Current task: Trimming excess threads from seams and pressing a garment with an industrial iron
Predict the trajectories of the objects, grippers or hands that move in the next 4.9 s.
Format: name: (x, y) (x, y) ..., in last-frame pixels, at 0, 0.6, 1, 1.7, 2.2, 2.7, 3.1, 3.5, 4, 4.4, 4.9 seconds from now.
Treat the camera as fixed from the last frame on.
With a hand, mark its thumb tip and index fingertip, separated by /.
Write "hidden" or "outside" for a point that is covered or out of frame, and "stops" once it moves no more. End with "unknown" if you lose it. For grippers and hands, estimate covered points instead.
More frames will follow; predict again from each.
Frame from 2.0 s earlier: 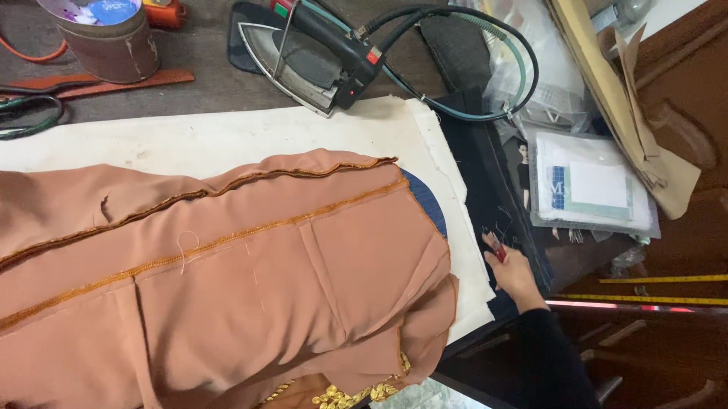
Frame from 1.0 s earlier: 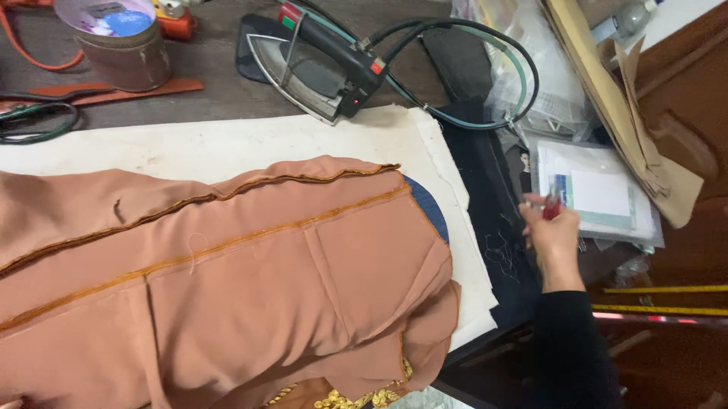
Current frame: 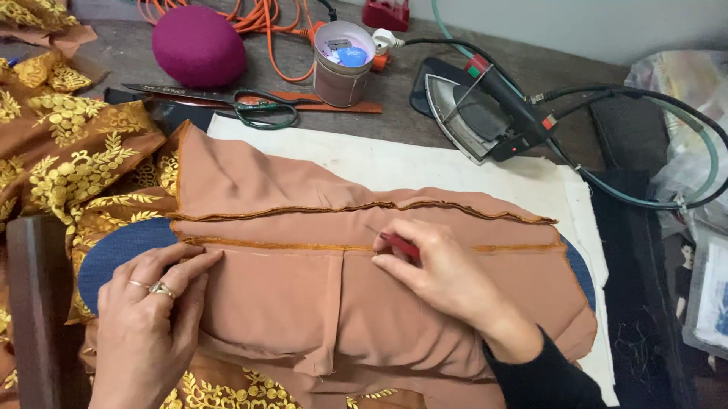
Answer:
red thread snips: (396, 242) (498, 197) (461, 221) (256, 258) (246, 262) (231, 258) (326, 218) (410, 186) (433, 241) (427, 255) (430, 265)
left hand: (202, 279)/(217, 254) (201, 275)/(216, 252) (165, 279)/(181, 270) (186, 260)/(199, 239) (185, 260)/(196, 240) (186, 263)/(195, 241) (183, 264)/(193, 243) (176, 269)/(185, 248) (276, 289)/(285, 266) (364, 297)/(373, 279) (367, 293)/(373, 277)
right hand: (376, 258)/(381, 257) (468, 203)/(475, 213) (441, 230)/(426, 232) (251, 276)/(260, 248) (239, 276)/(262, 267) (232, 269)/(253, 270) (301, 227)/(309, 216) (380, 192)/(388, 197) (412, 247)/(419, 247) (435, 266)/(426, 243) (422, 276)/(432, 254)

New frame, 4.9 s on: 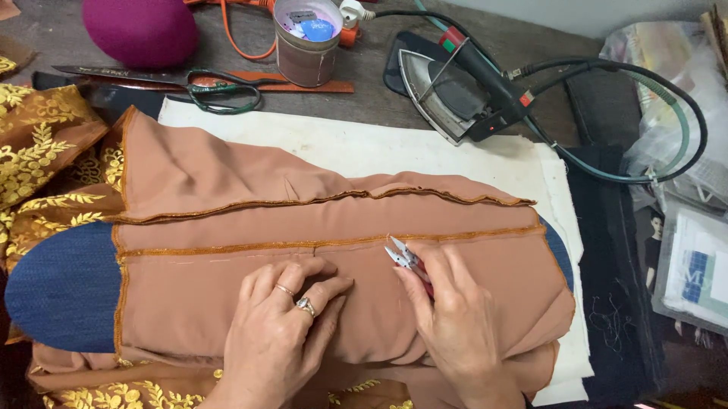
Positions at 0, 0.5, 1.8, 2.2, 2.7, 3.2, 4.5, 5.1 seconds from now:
red thread snips: (408, 259) (405, 255) (394, 240) (338, 248) (348, 238) (355, 235) (350, 235) (500, 179)
left hand: (340, 296)/(347, 278) (340, 296)/(347, 278) (282, 313)/(288, 286) (283, 303)/(288, 283) (302, 306)/(296, 272) (293, 311)/(302, 270) (291, 310)/(307, 270) (287, 314)/(303, 274)
right hand: (400, 272)/(409, 248) (408, 266)/(407, 250) (371, 243)/(373, 232) (328, 257)/(339, 252) (337, 249)/(348, 247) (337, 245)/(341, 242) (349, 243)/(353, 243) (478, 186)/(476, 171)

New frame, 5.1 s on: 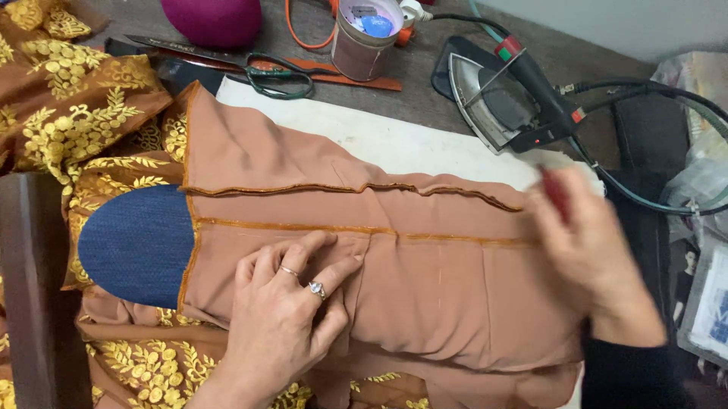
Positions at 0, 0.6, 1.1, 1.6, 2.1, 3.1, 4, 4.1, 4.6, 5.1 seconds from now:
red thread snips: (555, 192) (351, 240) (307, 230) (323, 218) (278, 219) (294, 224) (450, 194) (443, 204) (337, 225) (332, 223)
left hand: (337, 296)/(357, 260) (256, 274)/(265, 246) (250, 272)/(260, 242) (250, 277)/(253, 239) (249, 278)/(245, 244) (246, 277)/(224, 265) (249, 282)/(233, 234) (249, 282)/(234, 233) (294, 290)/(290, 251) (290, 290)/(287, 252)
right hand: (531, 197)/(529, 181) (350, 248)/(356, 241) (311, 241)/(317, 230) (307, 239)/(320, 226) (282, 237)/(287, 234) (281, 243)/(307, 233) (436, 205)/(451, 216) (421, 217)/(426, 215) (324, 240)/(332, 243) (331, 249)/(329, 250)

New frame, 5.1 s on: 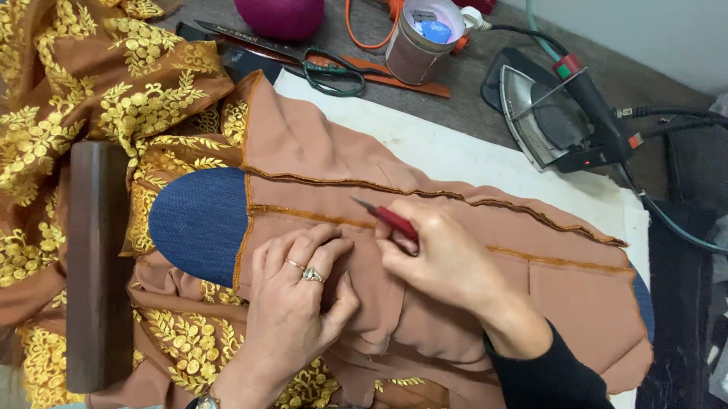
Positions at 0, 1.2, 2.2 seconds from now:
right hand: (388, 244)/(386, 245) (380, 239)/(388, 234) (389, 237)/(420, 243)

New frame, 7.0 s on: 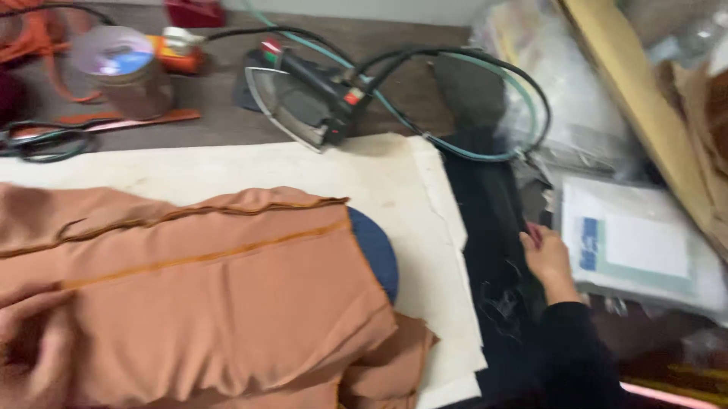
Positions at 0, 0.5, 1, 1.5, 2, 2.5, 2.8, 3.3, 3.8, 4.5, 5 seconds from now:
red thread snips: (533, 234) (500, 231) (500, 231) (500, 231) (500, 231) (500, 231) hidden hidden hidden hidden hidden
tan garment with gold embroidery: (159, 304) (132, 333) (116, 333) (155, 324) (167, 332) (133, 363) (42, 391) (177, 329) (261, 288) (285, 273) (285, 273)
left hand: (62, 309)/(72, 295) outside outside outside outside outside outside outside outside outside outside
right hand: (522, 235)/(530, 228) (408, 243)/(404, 254) (363, 277)/(372, 287) (407, 316)/(416, 317) (413, 307)/(406, 307) (391, 297)/(379, 285) (378, 254)/(370, 252) (469, 198)/(464, 197) (440, 199)/(432, 202) (450, 209)/(439, 207) unknown

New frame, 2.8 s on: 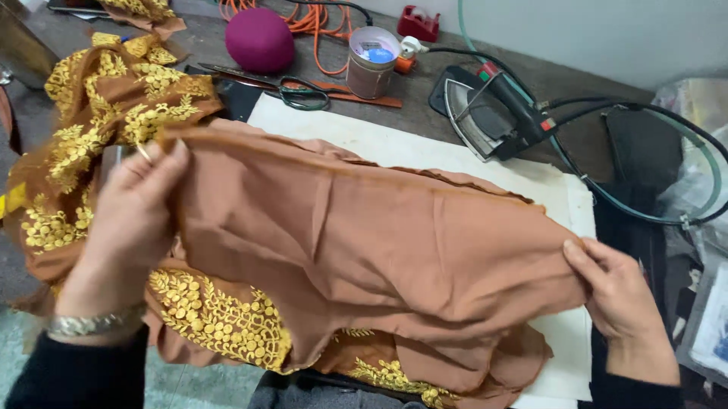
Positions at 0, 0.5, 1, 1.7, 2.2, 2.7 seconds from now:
tan garment with gold embroidery: (358, 244) (414, 244) (427, 248) (433, 246) stops
dark wooden clapper block: (114, 161) (114, 161) (114, 161) (48, 175) outside outside
left hand: (189, 149)/(198, 150) (244, 146)/(255, 150) (253, 308)/(245, 265) (68, 234)/(36, 206) outside (65, 226)/(44, 212)
right hand: (569, 249)/(557, 246) (654, 236)/(643, 235) (634, 225)/(620, 227) (628, 239)/(606, 237) unknown

